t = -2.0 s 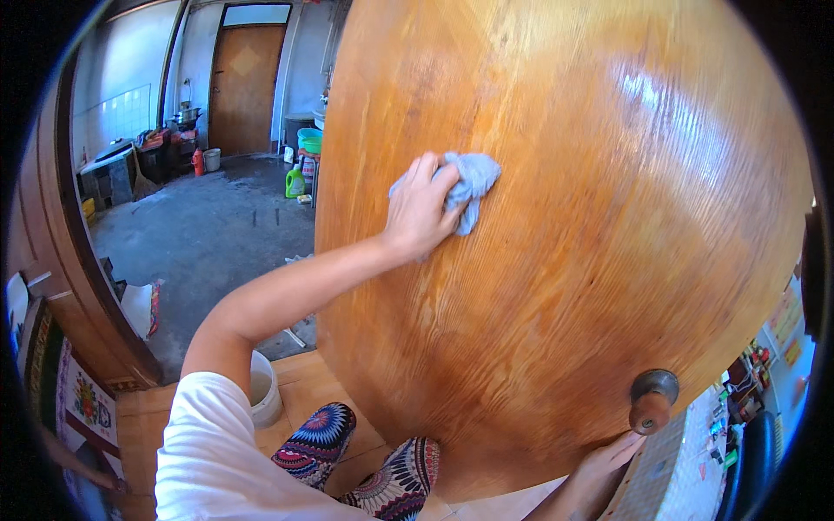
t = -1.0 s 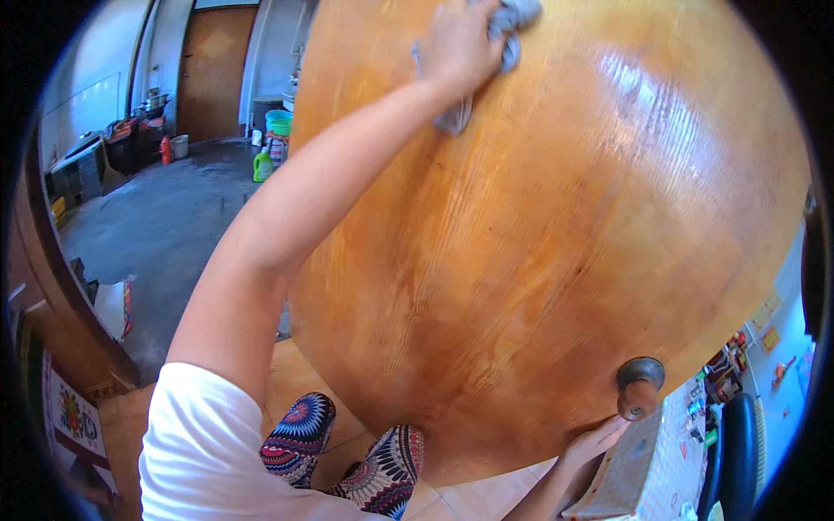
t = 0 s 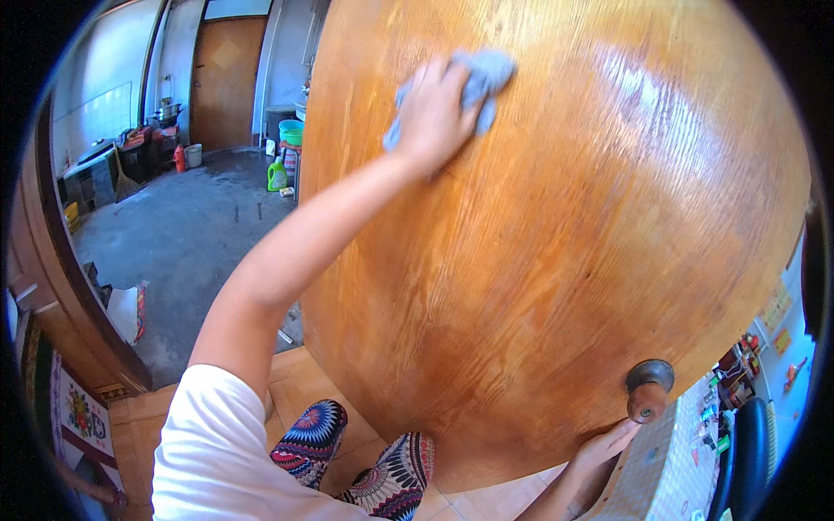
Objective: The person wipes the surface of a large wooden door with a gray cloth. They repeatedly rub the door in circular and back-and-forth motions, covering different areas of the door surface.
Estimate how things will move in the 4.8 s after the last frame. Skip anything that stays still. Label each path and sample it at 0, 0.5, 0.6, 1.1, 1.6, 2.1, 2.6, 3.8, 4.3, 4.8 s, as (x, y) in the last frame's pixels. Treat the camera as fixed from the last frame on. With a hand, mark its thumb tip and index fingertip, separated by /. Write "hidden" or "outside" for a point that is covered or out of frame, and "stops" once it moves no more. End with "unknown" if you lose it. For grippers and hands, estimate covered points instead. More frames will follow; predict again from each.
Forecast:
gray cloth: (463, 89) (442, 41) (475, 71) (528, 119) (481, 318) (542, 104) (458, 345) (425, 175) (394, 348) (470, 356)
left hand: (476, 98)/(470, 76) (502, 18)/(489, 3) (520, 85)/(516, 67) (531, 147)/(536, 134) (479, 344)/(492, 340) (588, 102)/(592, 75) (451, 368)/(459, 368) (447, 164)/(441, 135) (399, 357)/(394, 336) (421, 363)/(449, 346)

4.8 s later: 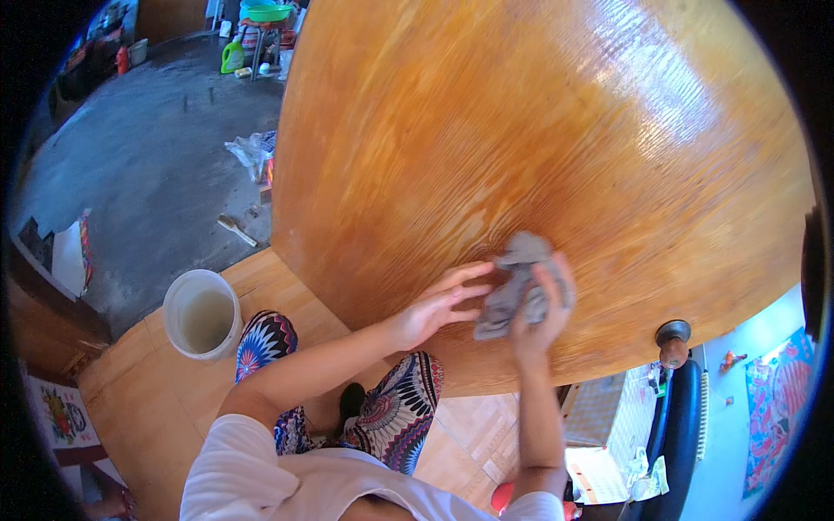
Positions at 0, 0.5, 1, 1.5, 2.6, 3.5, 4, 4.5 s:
gray cloth: (519, 284) (545, 175) (609, 142) (451, 258) (659, 35) outside (442, 85) outside
left hand: (462, 288)/(484, 266) (409, 272)/(385, 253) (409, 269)/(394, 255) (405, 266)/(396, 254) (408, 269)/(403, 260) (413, 270)/(412, 263) (400, 261)/(402, 255) (400, 269)/(403, 263)
right hand: (522, 287)/(544, 262) (531, 191)/(535, 157) (614, 128)/(614, 93) (461, 269)/(439, 247) (652, 19)/outside outside (451, 82)/(433, 67) outside

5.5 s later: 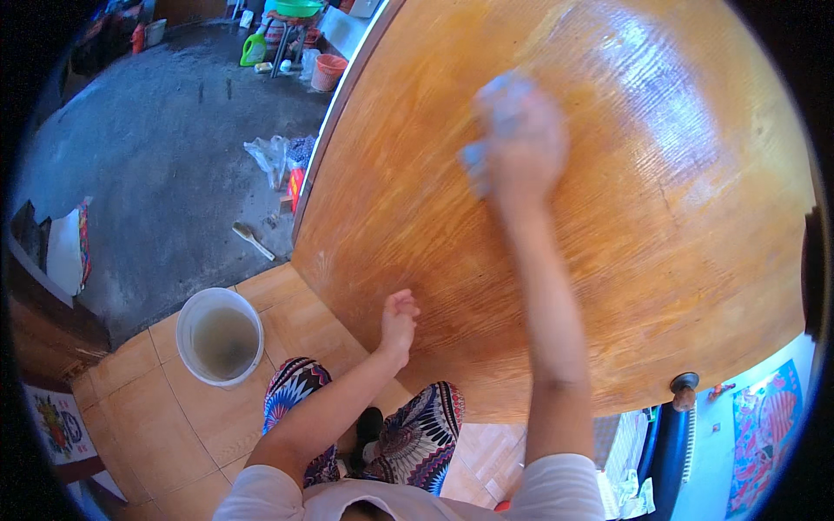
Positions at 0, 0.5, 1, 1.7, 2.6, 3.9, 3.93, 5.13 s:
gray cloth: (498, 124) (539, 164) (392, 243) (414, 226) (462, 305) (596, 267) (567, 280) (714, 277)
left hand: (407, 300)/(408, 291) (401, 291)/(399, 284) (389, 284)/(392, 280) (392, 289)/(394, 284) (402, 294)/(403, 287) (439, 310)/(428, 292) (439, 310)/(428, 292) (431, 310)/(420, 293)
right hand: (495, 122)/(498, 96) (534, 149)/(543, 128) (399, 251)/(383, 238) (414, 236)/(400, 213) (473, 323)/(461, 303) (576, 280)/(585, 263) (550, 298)/(553, 283) (687, 288)/(710, 263)

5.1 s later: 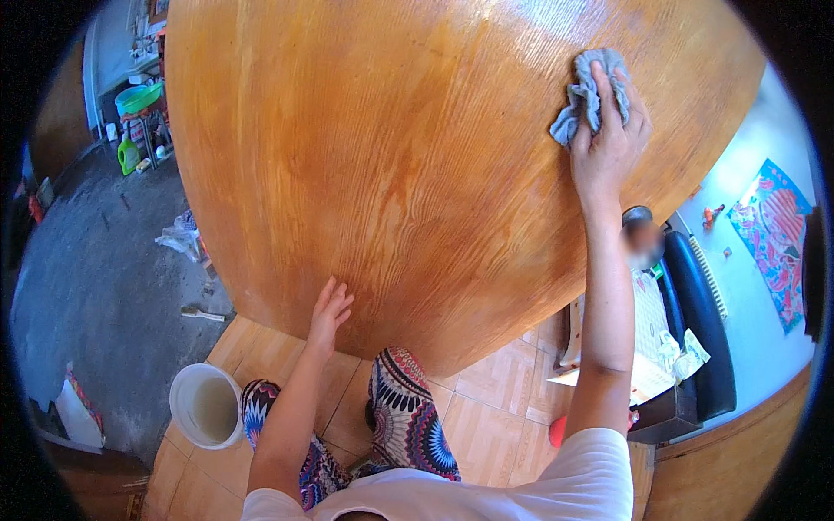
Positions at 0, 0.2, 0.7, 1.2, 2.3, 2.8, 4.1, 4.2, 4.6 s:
gray cloth: (590, 94) (519, 183) (577, 115) (452, 299) (483, 195) (557, 64) outside (654, 36) (625, 87)
left hand: (340, 291)/(332, 280) (346, 292)/(338, 282) (343, 294)/(337, 284) (395, 325)/(395, 309) (478, 202)/(527, 194) (544, 81)/(586, 67) outside (649, 53)/(692, 57) (603, 79)/(640, 96)
right hand: (569, 124)/(570, 80) (502, 204)/(503, 181) (563, 139)/(563, 102) (448, 309)/(450, 284) (579, 267)/(565, 261) (570, 266)/(558, 257) (563, 265)/(557, 258) (563, 265)/(557, 258) (563, 266)/(569, 250)

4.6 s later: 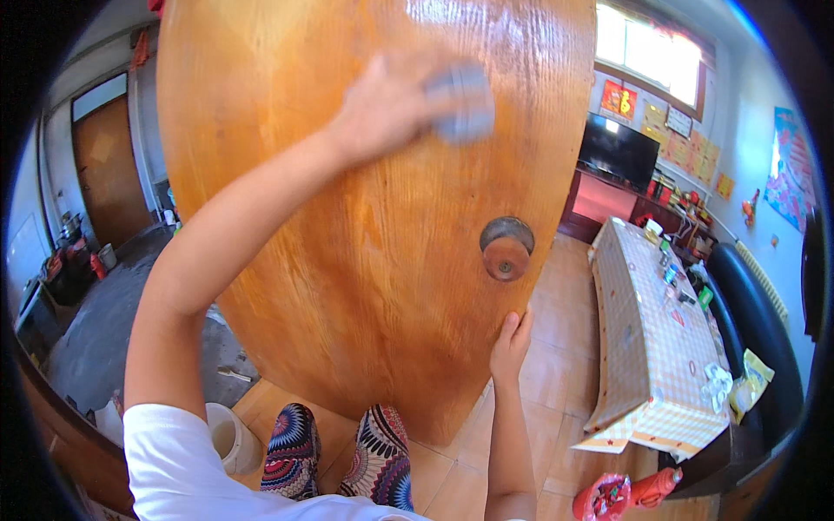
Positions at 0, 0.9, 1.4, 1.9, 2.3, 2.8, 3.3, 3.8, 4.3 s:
gray cloth: (453, 102) (395, 320) (441, 253) (466, 110) (455, 199) (530, 17) (565, 8) (551, 159) (552, 103)
left hand: (429, 109)/(473, 99) (397, 326)/(428, 323) (463, 269)/(484, 240) (452, 122)/(479, 90) (464, 209)/(511, 202) (555, 26)/(583, 7) (577, 13)/(597, 7) (548, 140)/(592, 152) (562, 114)/(599, 108)
right hand: (513, 315)/(524, 296) (487, 345)/(497, 324) (529, 324)/(512, 326) (529, 322)/(513, 335) (523, 321)/(508, 335) (513, 322)/(500, 331) (510, 322)/(497, 330) (517, 321)/(506, 332) (518, 322)/(505, 333)

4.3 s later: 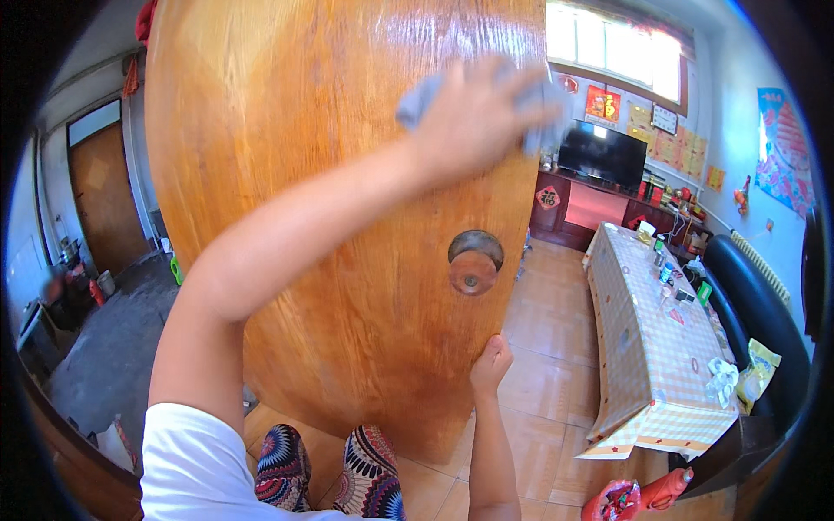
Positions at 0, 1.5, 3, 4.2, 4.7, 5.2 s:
gray cloth: (502, 107) (482, 78) (500, 95) (326, 68) (292, 116) (295, 61)
left hand: (514, 116)/(550, 104) (472, 95)/(512, 73) (334, 374)/(330, 345) (318, 406)/(305, 376) (328, 400)/(312, 370) (339, 406)/(326, 375)
right hand: (498, 334)/(488, 347) (497, 328)/(488, 342) (518, 118)/(492, 67) (348, 64)/(307, 60) (299, 115)/(275, 102) unknown

